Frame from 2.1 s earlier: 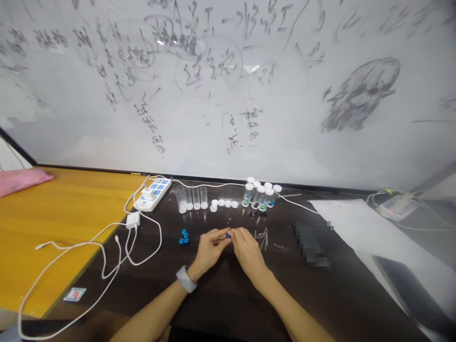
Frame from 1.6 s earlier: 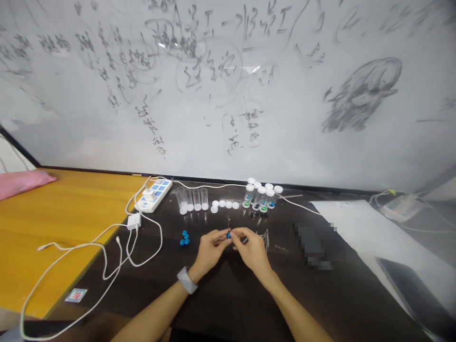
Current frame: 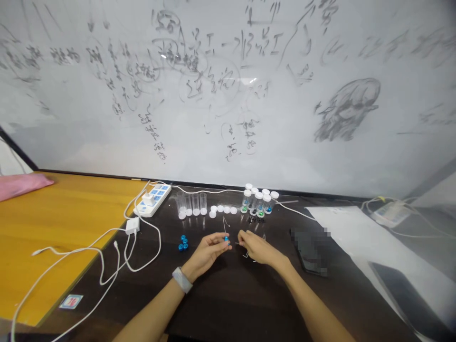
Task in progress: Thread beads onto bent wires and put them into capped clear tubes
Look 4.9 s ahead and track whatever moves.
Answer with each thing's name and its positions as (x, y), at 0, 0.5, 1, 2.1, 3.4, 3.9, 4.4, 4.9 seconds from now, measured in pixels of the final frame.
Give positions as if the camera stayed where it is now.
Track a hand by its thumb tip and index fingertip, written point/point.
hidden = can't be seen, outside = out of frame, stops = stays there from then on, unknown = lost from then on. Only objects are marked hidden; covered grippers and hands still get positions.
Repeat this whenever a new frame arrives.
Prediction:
left hand: (228, 244)/(229, 235) (228, 244)/(229, 235) (229, 246)/(230, 236) (232, 246)/(229, 238) (235, 250)/(236, 243) (233, 247)/(232, 238) stops
right hand: (244, 243)/(240, 245) (238, 236)/(234, 236) (236, 236)/(232, 236) (232, 239)/(229, 244) (232, 244)/(231, 248) (238, 236)/(236, 232) (233, 242)/(232, 242) (231, 242)/(230, 242)

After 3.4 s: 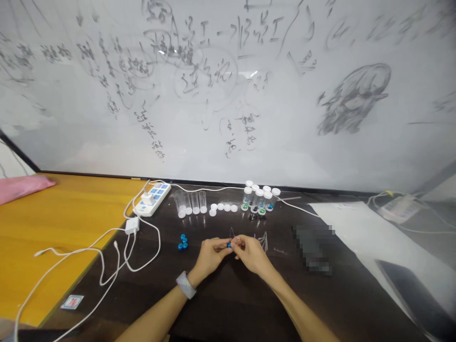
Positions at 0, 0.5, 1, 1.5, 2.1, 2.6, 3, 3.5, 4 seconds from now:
blue bead on a bent wire: (229, 244) (228, 241) (229, 242) (230, 243) (229, 242) (229, 242) (229, 244) (228, 240) (220, 232)
left hand: (235, 249)/(236, 243) (233, 247)/(232, 237) (234, 248)/(233, 238) (233, 246)/(234, 239) (232, 246)/(233, 239) (232, 246)/(232, 238) (230, 246)/(234, 238) (232, 246)/(231, 236) (222, 236)/(222, 227)
right hand: (232, 244)/(231, 247) (238, 235)/(236, 231) (233, 241)/(232, 241) (231, 242)/(230, 241) (232, 243)/(229, 244) (234, 242)/(232, 245) (234, 245)/(229, 247) (232, 241)/(228, 245) (244, 235)/(240, 237)

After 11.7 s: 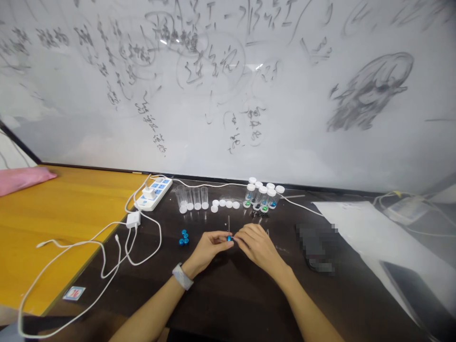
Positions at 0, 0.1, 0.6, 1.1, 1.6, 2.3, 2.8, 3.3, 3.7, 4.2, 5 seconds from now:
right hand: (237, 239)/(236, 241) (237, 239)/(235, 241) (239, 240)/(231, 239) (238, 238)/(234, 240) (238, 238)/(234, 240) (237, 237)/(235, 241) (238, 239)/(229, 237) (235, 235)/(232, 234) (235, 235)/(231, 235) (234, 235)/(232, 240) (238, 234)/(231, 229)

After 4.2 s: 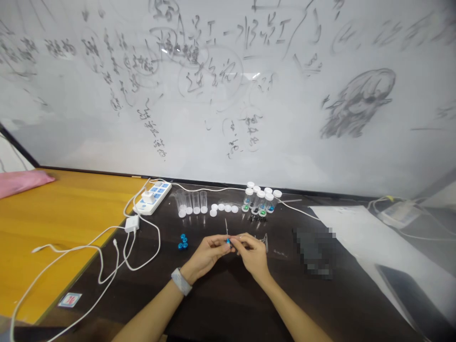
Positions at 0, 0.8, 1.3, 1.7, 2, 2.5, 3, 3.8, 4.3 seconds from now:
small black fitting: hidden hidden hidden hidden hidden (253, 220) (251, 221) (231, 241) (233, 242)
left hand: (230, 248)/(233, 239) (230, 245)/(231, 236) (229, 245)/(230, 236) (229, 245)/(228, 236) (229, 244)/(229, 236) (223, 236)/(223, 232) (223, 237)/(222, 232) (226, 241)/(224, 234) (231, 247)/(228, 238)
right hand: (233, 239)/(231, 244) (237, 238)/(230, 233) (239, 237)/(240, 243) (238, 237)/(239, 244) (239, 238)/(235, 239) (239, 239)/(240, 244) (252, 222)/(252, 220) (233, 242)/(232, 242) (232, 244)/(233, 243)

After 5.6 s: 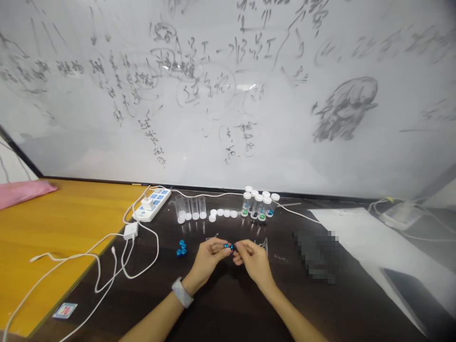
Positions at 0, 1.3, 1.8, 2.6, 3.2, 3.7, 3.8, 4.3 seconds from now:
right hand: (237, 243)/(235, 249) (238, 250)/(235, 250) (238, 251)/(234, 246) (237, 253)/(235, 250) (240, 249)/(238, 259) (241, 248)/(238, 258) (239, 249)/(237, 253) (237, 254)/(236, 249)

